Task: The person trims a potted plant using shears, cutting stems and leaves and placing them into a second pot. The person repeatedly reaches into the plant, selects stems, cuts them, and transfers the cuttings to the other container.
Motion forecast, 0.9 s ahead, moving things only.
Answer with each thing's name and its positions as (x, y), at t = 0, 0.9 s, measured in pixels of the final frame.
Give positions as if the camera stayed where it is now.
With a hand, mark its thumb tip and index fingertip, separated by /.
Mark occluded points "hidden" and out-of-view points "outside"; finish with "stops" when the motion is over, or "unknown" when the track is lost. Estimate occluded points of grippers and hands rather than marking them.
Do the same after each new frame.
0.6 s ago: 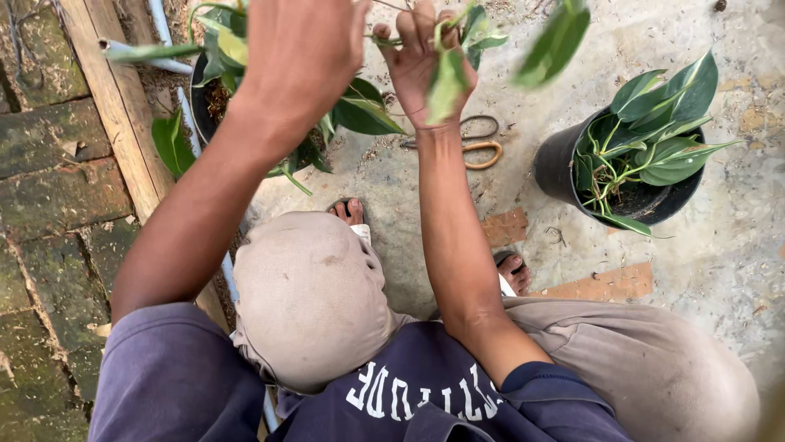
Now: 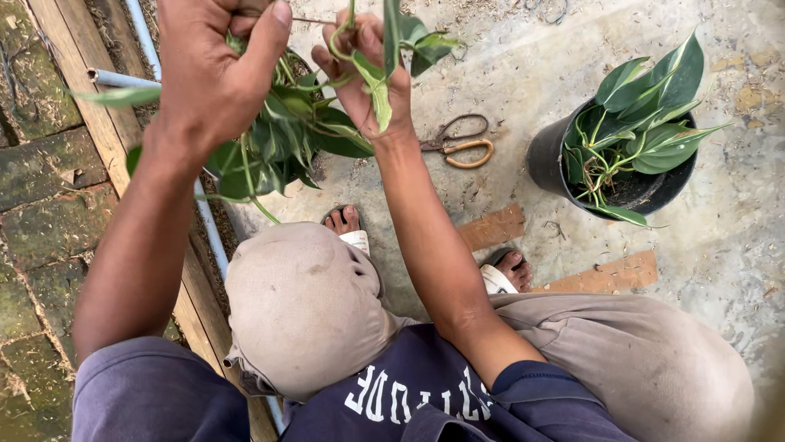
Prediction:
left hand: (273, 2)/(250, 51) (268, 29)/(243, 24)
right hand: (375, 38)/(366, 41) (377, 21)/(365, 11)

